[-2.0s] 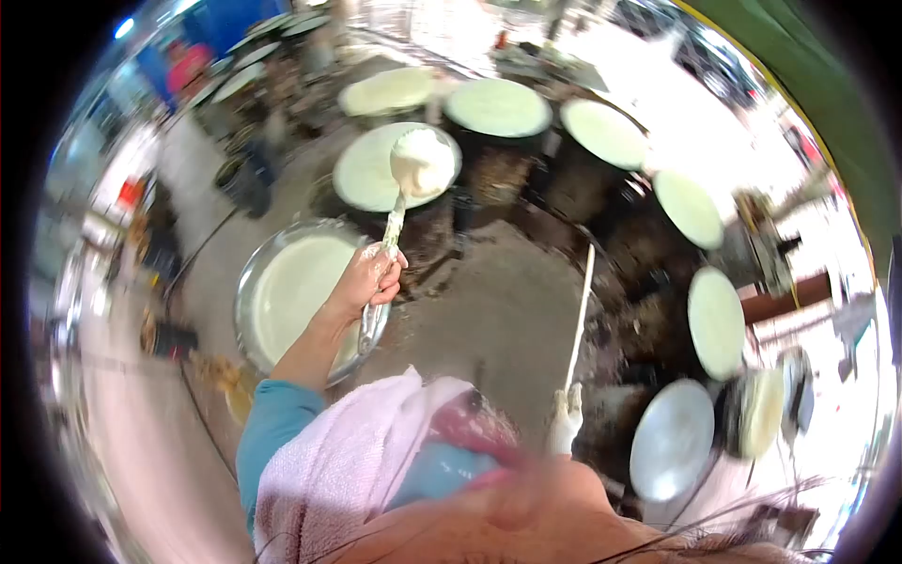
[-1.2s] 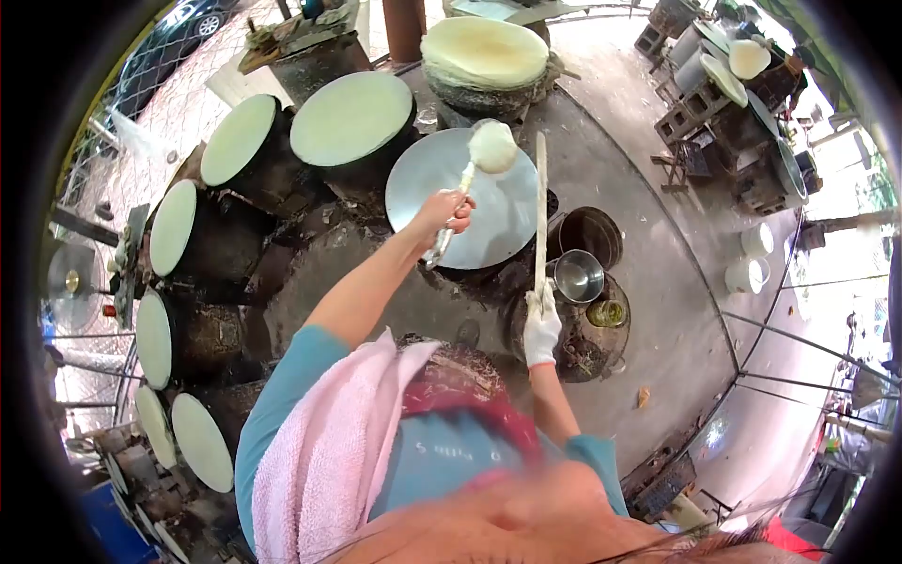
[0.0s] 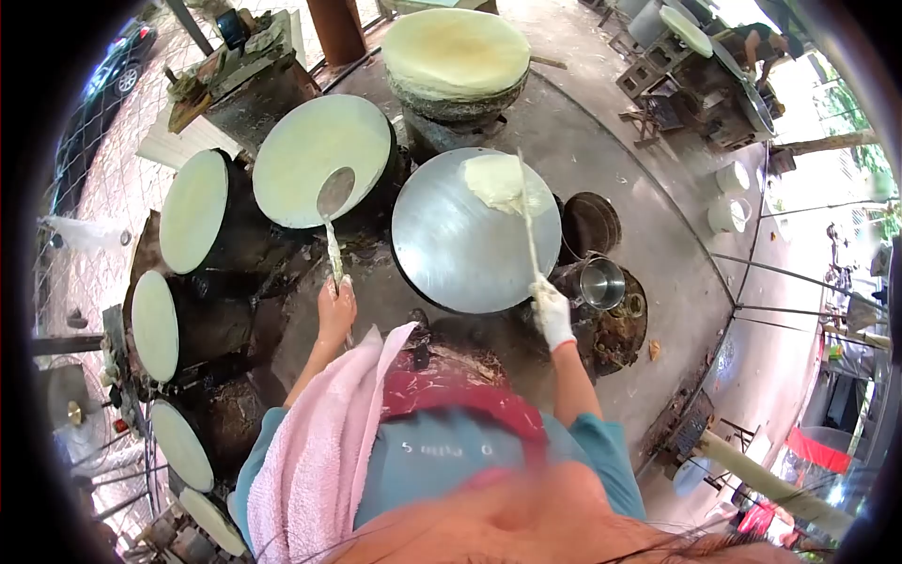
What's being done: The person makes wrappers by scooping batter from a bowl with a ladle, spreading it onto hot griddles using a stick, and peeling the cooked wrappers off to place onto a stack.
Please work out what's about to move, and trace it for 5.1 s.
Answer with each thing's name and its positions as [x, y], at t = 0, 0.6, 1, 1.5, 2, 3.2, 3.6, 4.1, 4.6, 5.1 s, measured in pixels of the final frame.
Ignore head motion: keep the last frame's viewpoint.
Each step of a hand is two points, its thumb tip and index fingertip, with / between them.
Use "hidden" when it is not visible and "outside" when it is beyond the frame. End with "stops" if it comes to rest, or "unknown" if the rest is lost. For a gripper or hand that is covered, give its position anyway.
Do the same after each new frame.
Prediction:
metal ladle: [333, 247] [350, 278] [355, 291] [354, 300] [392, 255] [293, 341] [343, 349] [371, 345] [374, 343] [461, 253]
long flat spreading stick: [530, 233] [493, 213] [489, 219] [510, 207] [484, 220] [451, 304] [501, 298] [501, 294] [517, 190] [562, 261]
left hand: [346, 278]/[348, 286] [370, 306]/[372, 314] [378, 314]/[381, 323] [375, 322]/[376, 332] [389, 280]/[379, 282] [311, 376]/[313, 382] [363, 380]/[363, 389] [390, 375]/[391, 385] [395, 378]/[395, 385] [466, 275]/[463, 286]
right hand: [536, 285]/[534, 279] [535, 264]/[531, 254] [542, 258]/[535, 250] [551, 227]/[543, 220] [543, 244]/[533, 237] [449, 322]/[445, 330] [502, 325]/[502, 325] [533, 336]/[535, 324] [540, 257]/[546, 241] [569, 310]/[563, 305]

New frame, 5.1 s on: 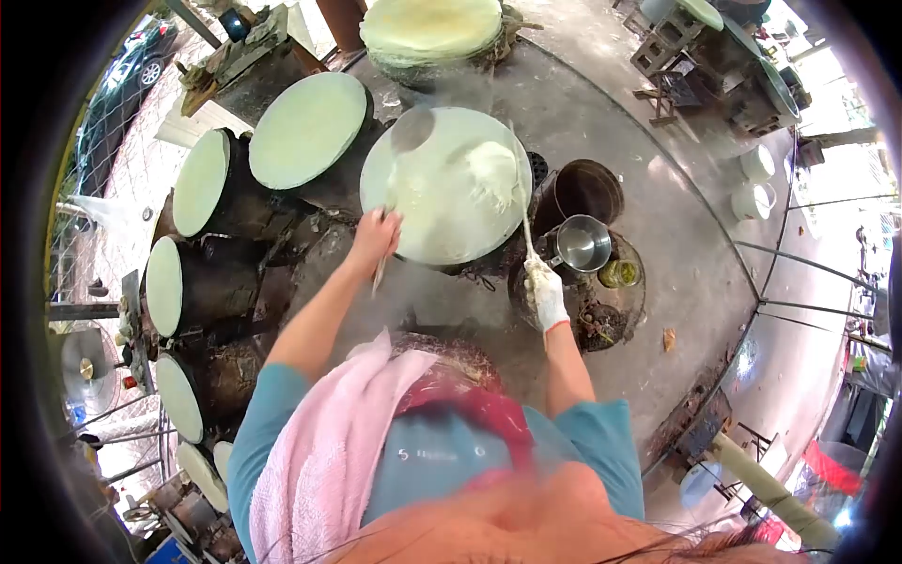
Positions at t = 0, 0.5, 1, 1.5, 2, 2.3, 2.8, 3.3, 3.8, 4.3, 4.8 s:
metal ladle: [393, 190] [432, 188] [370, 218] [239, 258] [134, 275] [139, 269] [121, 254] [116, 244] [138, 195] [146, 169] [186, 161]
long flat spreading stick: [523, 209] [468, 224] [461, 225] [434, 249] [219, 188] [194, 158] [171, 133] [137, 110] outside [331, 34] [252, 93]
thin round pale wrapper: [200, 182] [200, 182] [200, 182] [200, 182] [200, 182] [200, 182] [193, 187] [171, 174] [329, 6] [431, 21] [431, 21]
left hand: [398, 212]/[395, 223] [438, 208]/[437, 211] [364, 230]/[372, 235] [238, 271]/[241, 275] [139, 285]/[144, 291] [139, 282]/[142, 278] [120, 266]/[124, 259] [115, 252]/[118, 250] [135, 208]/[138, 202] [142, 179]/[148, 176] [188, 169]/[190, 173]
right hand: [530, 263]/[526, 258] [461, 280]/[455, 286] [472, 273]/[469, 270] [452, 297]/[456, 284] [237, 233]/[241, 225] [209, 185]/[220, 170] [183, 158]/[188, 141] [147, 151]/[150, 140] outside [358, 32]/[361, 26] [265, 115]/[270, 113]

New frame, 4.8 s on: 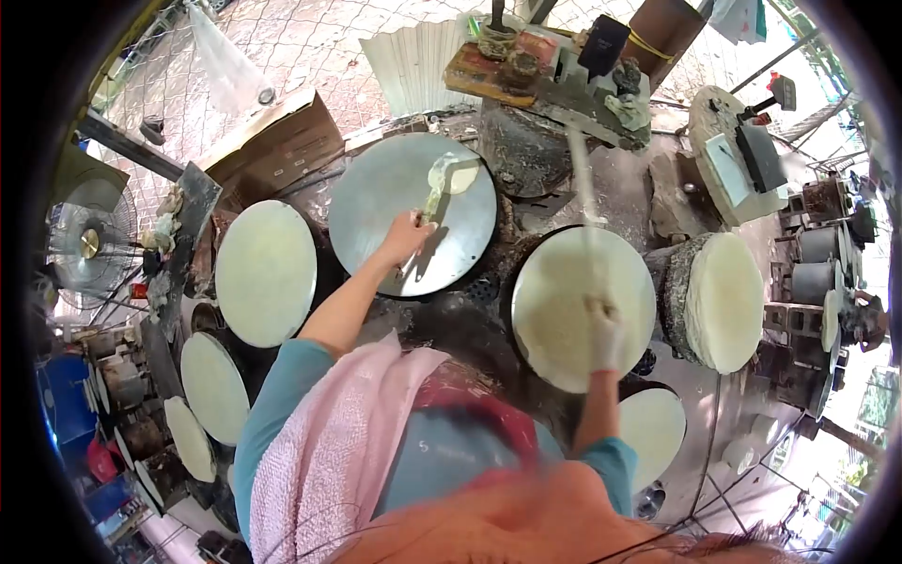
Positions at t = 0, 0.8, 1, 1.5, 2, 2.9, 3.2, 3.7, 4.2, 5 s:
metal ladle: [433, 202] [295, 192] [291, 214] [281, 246] [293, 262] [313, 260] [345, 306] [260, 292] [280, 310] [318, 316]
long flat spreading stick: [589, 226] [455, 208] [408, 207] [455, 192] [424, 205] [395, 226] [432, 263] [372, 264] [422, 264] [451, 218]
left hand: [434, 226]/[428, 227] [297, 227]/[303, 225] [294, 242]/[298, 246] [288, 268]/[293, 277] [303, 283]/[307, 296] [312, 287]/[305, 291] [332, 338]/[327, 336] [263, 330]/[266, 327] [286, 345]/[288, 348] [329, 349]/[328, 361]
right hand: [595, 301]/[593, 292] [445, 269]/[447, 270] [418, 265]/[422, 265] [468, 239]/[471, 235] [459, 227]/[456, 225] [454, 242]/[450, 241] [461, 307]/[456, 300] [364, 289]/[369, 293] [425, 304]/[433, 309] [479, 280]/[485, 262]

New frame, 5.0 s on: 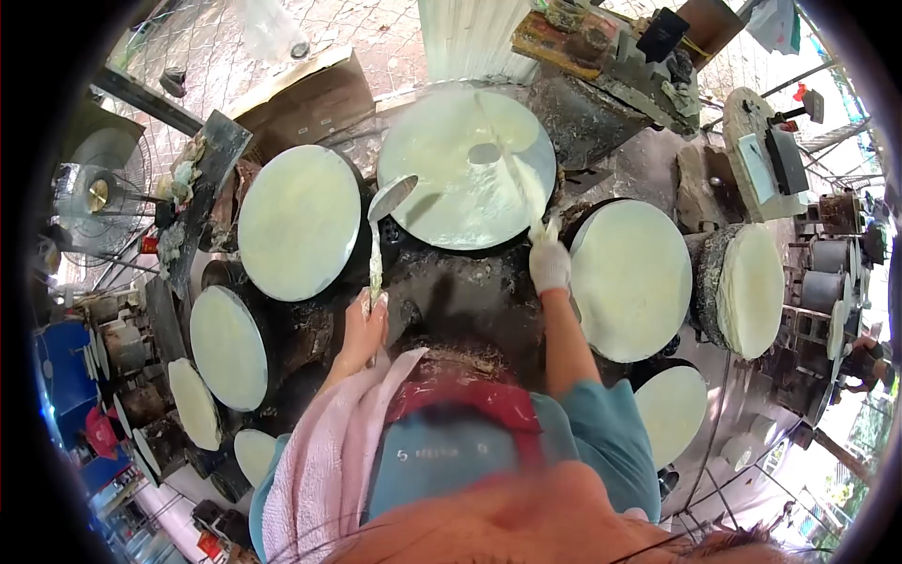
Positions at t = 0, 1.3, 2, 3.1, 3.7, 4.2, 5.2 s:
metal ladle: [376, 258] [448, 143] [412, 194] [424, 230] [483, 287] [463, 422] [352, 545]
long flat spreading stick: [513, 175] [512, 218] [428, 227] [689, 182] [827, 362] [701, 448] [380, 503]
thin round pale wrapper: [630, 281] [630, 281] [630, 281] [680, 277] [777, 295] [753, 295] [753, 295]
left hand: [385, 296]/[383, 309] [452, 152]/[451, 165] [422, 197]/[423, 206] [405, 247]/[420, 263] [467, 311]/[484, 320] [449, 446]/[471, 446] [363, 548]/[366, 546]
right hand: [537, 240]/[543, 222] [526, 271]/[521, 269] [432, 272]/[427, 272] [714, 273]/[719, 255] [811, 350]/[813, 351] [771, 356]/[774, 361] [433, 523]/[424, 509]

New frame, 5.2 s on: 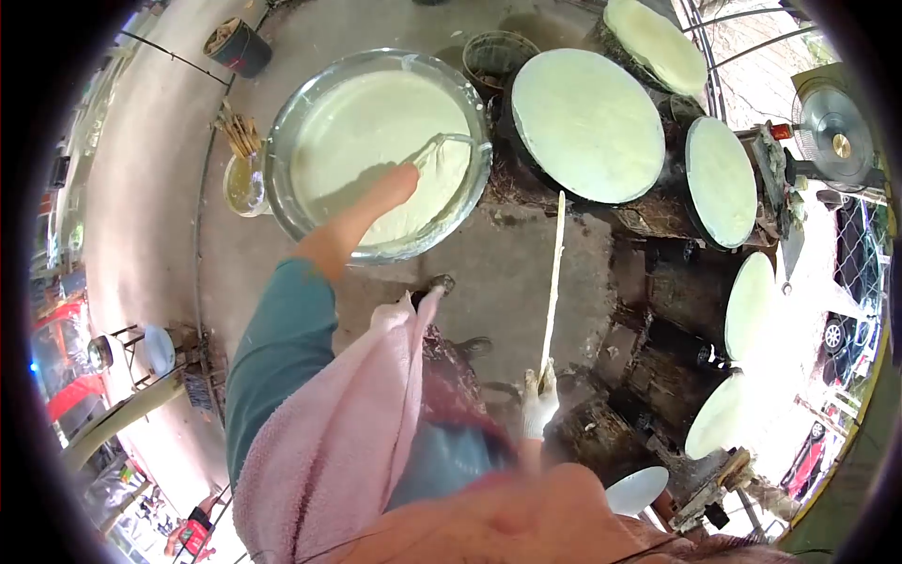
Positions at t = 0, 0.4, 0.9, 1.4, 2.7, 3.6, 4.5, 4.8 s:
metal ladle: [420, 158] [408, 228] [376, 316] [327, 160] [626, 526] [697, 488] [687, 480] [686, 481]
long flat spreading stick: [554, 293] [486, 287] [438, 342] [620, 363] [592, 531] [608, 525] [630, 517] [618, 526]
left hand: [412, 179]/[407, 181] [408, 239]/[409, 251] [372, 307]/[387, 316] [338, 145]/[358, 170] [620, 525]/[618, 521] [692, 485]/[691, 479] [679, 480]/[678, 477] [677, 482]/[676, 479]
right hand: [529, 375]/[547, 363] [489, 365]/[505, 349] [461, 423]/[462, 408] [545, 429]/[568, 413] [577, 521]/[571, 523] [598, 517]/[597, 513] [604, 526]/[603, 520] [600, 537]/[601, 531]

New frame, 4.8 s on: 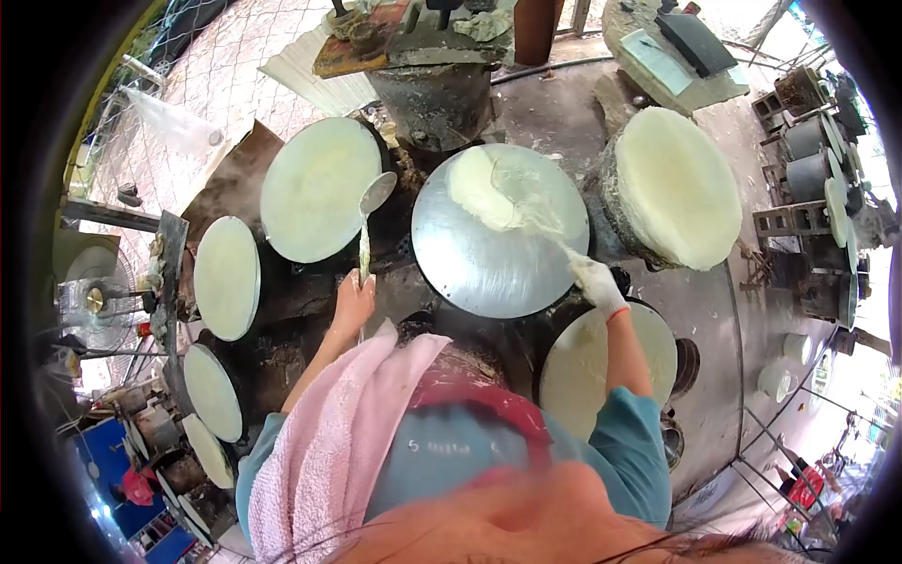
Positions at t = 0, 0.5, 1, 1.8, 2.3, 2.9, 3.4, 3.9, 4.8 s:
metal ladle: [365, 247] [369, 232] [393, 252] [300, 251] [313, 286] [354, 303] [366, 305] [461, 249] [466, 260]
long flat spreading stick: [543, 228] [509, 235] [498, 255] [441, 270] [503, 293] [503, 283] [531, 194] [566, 287] [486, 264]
left hand: [372, 277]/[369, 286] [373, 259]/[364, 264] [374, 279]/[368, 276] [297, 291]/[297, 293] [318, 323]/[317, 330] [358, 339]/[354, 349] [370, 343]/[368, 349] [460, 271]/[454, 282] [472, 272]/[472, 274]
right hand: [571, 264]/[565, 256] [556, 280]/[549, 273] [550, 298]/[546, 296] [423, 292]/[429, 294] [489, 331]/[494, 335] [513, 349]/[524, 339] [535, 273]/[546, 256] [540, 347]/[537, 347] [460, 330]/[455, 327]

